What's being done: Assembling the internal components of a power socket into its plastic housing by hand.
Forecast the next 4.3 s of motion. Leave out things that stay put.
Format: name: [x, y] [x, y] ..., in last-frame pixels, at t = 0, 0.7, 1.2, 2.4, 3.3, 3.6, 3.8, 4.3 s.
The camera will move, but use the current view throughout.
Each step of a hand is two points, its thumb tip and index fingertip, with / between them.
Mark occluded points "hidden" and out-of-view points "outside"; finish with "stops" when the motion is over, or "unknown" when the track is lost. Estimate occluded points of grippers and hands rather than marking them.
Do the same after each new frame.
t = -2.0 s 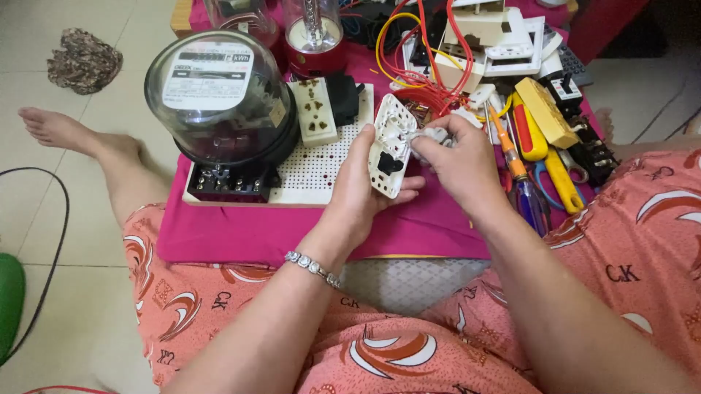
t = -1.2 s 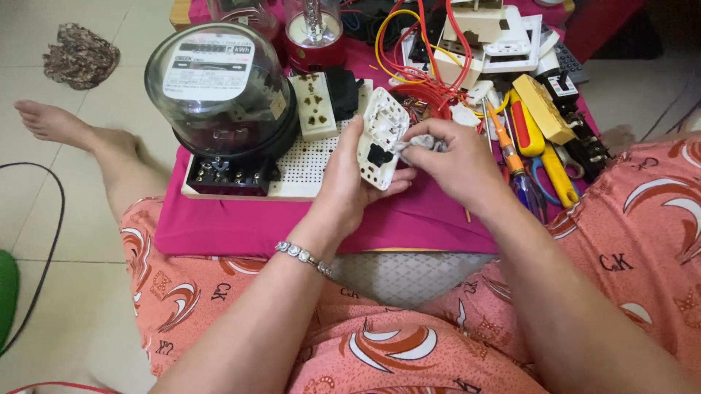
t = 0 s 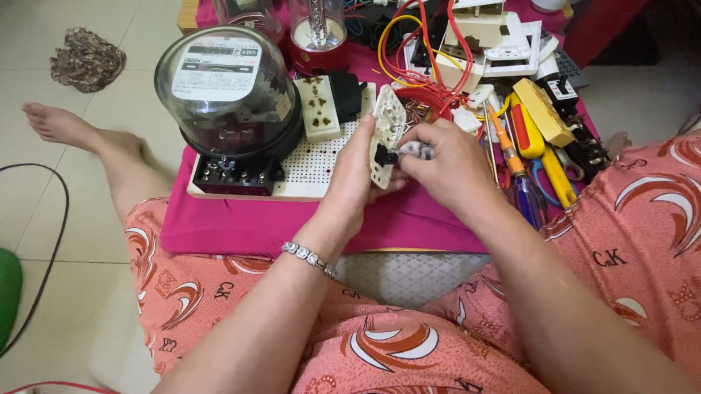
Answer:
small grey cleaning rag: [415, 150] [424, 141] [426, 132] [417, 135] [422, 128] [427, 125] [423, 135] [428, 128]
left hand: [365, 114]/[379, 132] [365, 113]/[387, 134] [381, 116]/[395, 132] [376, 117]/[398, 133] [368, 122]/[393, 135] [378, 119]/[406, 136] [376, 122]/[402, 140] [385, 127]/[398, 131]
right hand: [408, 165]/[404, 147] [414, 153]/[411, 138] [409, 139]/[414, 123] [408, 144]/[406, 131] [417, 136]/[417, 126] [416, 131]/[415, 118] [414, 140]/[419, 128] [409, 134]/[419, 122]

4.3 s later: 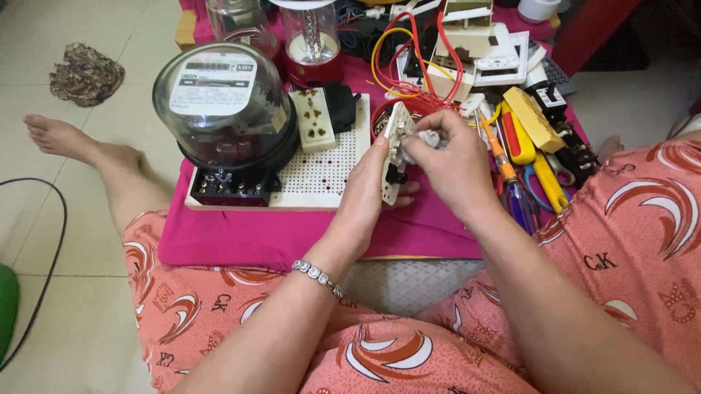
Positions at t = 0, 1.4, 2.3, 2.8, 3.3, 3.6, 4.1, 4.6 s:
white plastic socket housing with black switch: [395, 152] [390, 157] [397, 148] [389, 134] stops
small grey cleaning rag: [425, 139] [418, 150] [426, 147] [415, 147] [416, 140] [419, 143] [395, 160] [401, 159]
left hand: [382, 139]/[395, 142] [378, 138]/[386, 147] [394, 144]/[399, 124] [380, 135]/[389, 115] stops
right hand: [406, 146]/[415, 133] [408, 156]/[410, 145] [410, 152]/[411, 138] [400, 156]/[398, 138] [398, 150]/[400, 134] [401, 152]/[404, 138] [383, 148]/[392, 146] [389, 153]/[393, 151]

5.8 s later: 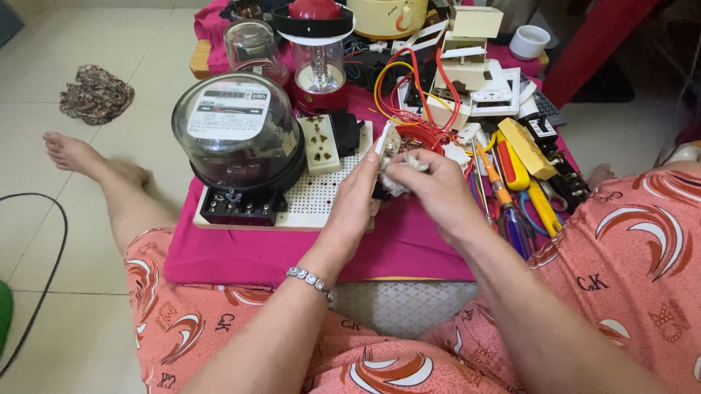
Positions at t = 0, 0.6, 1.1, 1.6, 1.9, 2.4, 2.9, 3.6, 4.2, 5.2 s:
small grey cleaning rag: [401, 175] [419, 158] [418, 157] [405, 168] [397, 173] [395, 180] [390, 176] [388, 178] [395, 172] [396, 172]
left hand: [366, 157]/[389, 154] [384, 158]/[390, 148] [379, 157]/[386, 143] [369, 155]/[380, 147] [359, 152]/[376, 155] [362, 151]/[375, 153] [357, 153]/[381, 174] [358, 155]/[367, 149] [355, 159]/[368, 143] [356, 154]/[365, 139]
right hand: [389, 170]/[387, 163] [408, 156]/[406, 146] [409, 156]/[409, 143] [385, 172]/[388, 161] [379, 179]/[380, 164] [383, 188]/[376, 174] [377, 185]/[378, 165] [374, 183]/[379, 171] [372, 179]/[385, 169] [380, 180]/[382, 167]

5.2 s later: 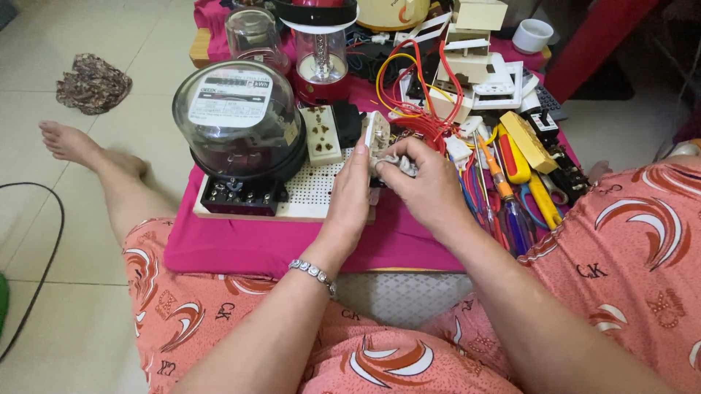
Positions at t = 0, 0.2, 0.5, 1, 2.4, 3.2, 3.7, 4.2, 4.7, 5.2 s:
small grey cleaning rag: [399, 164] [396, 169] [390, 171] [384, 185] [385, 182] [382, 192] [385, 194] [375, 201] [374, 195] [387, 183]
left hand: [360, 145]/[368, 131] [356, 148]/[375, 137] [357, 147]/[373, 143] [348, 144]/[372, 170] [354, 150]/[364, 138] [349, 151]/[356, 143] [350, 145]/[358, 133] [345, 138]/[363, 158] [349, 144]/[371, 157] [351, 143]/[355, 149]
right hand: [382, 171]/[384, 159] [377, 175]/[380, 161] [379, 177]/[375, 164] [372, 192]/[365, 181] [370, 183]/[373, 172] [369, 193]/[368, 182] [371, 184]/[371, 174] [364, 193]/[365, 182] [375, 191]/[365, 184] [388, 179]/[382, 166]

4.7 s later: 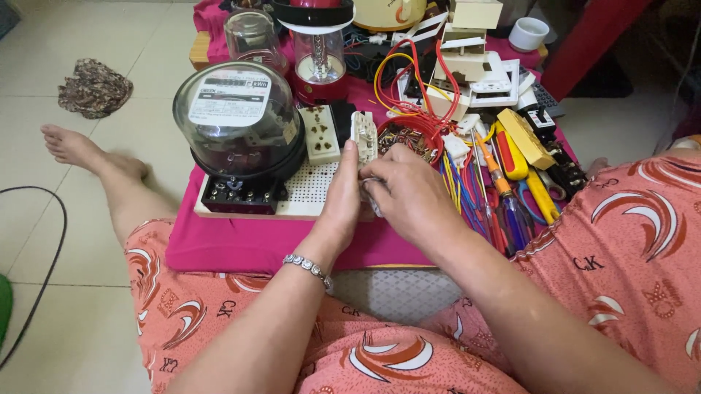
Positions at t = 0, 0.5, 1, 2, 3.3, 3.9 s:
white plastic socket housing with black switch: [365, 149] [365, 154] [367, 147] [369, 153] [387, 174] [389, 179]
small grey cleaning rag: [371, 193] [385, 180] [374, 179] [388, 181] [404, 164] [400, 156]
left hand: [347, 142]/[369, 155] [348, 141]/[353, 147] [350, 141]/[373, 158] [355, 137]/[355, 142] [375, 147]/[380, 142] [375, 148]/[380, 145]
right hand: [373, 188]/[363, 181] [385, 176]/[379, 163] [373, 187]/[363, 175] [381, 176]/[380, 174] [398, 159]/[396, 137] [388, 167]/[385, 130]

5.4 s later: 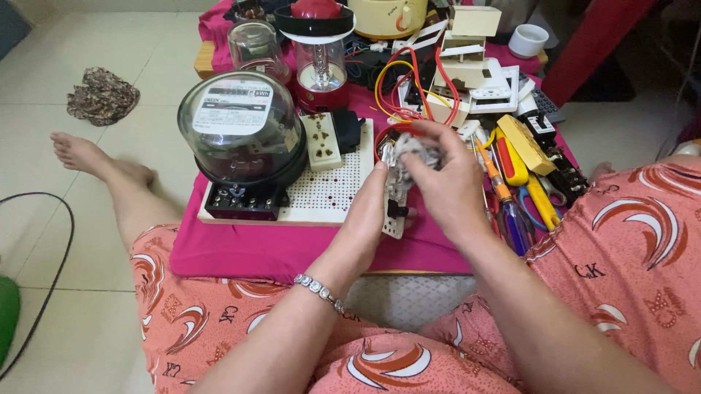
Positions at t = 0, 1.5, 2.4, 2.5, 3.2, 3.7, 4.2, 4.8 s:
white plastic socket housing with black switch: [394, 190] [389, 189] [382, 182] [381, 179] [384, 180] [380, 186] [393, 206] [366, 167]
small grey cleaning rag: [415, 154] [431, 153] [419, 160] [425, 158] [418, 164] [432, 143] [414, 159] [413, 152]
left hand: [379, 161]/[389, 172] [369, 165]/[376, 163] [363, 153]/[379, 159] [361, 151]/[380, 159] [359, 154]/[364, 151] [361, 159]/[381, 168] [372, 163]/[401, 195] [362, 156]/[364, 159]
right hand: [408, 162]/[415, 125] [425, 153]/[432, 136] [407, 161]/[400, 150] [416, 159]/[409, 148] [402, 169]/[401, 158] [417, 149]/[420, 135] [403, 176]/[396, 152] [406, 153]/[404, 141]

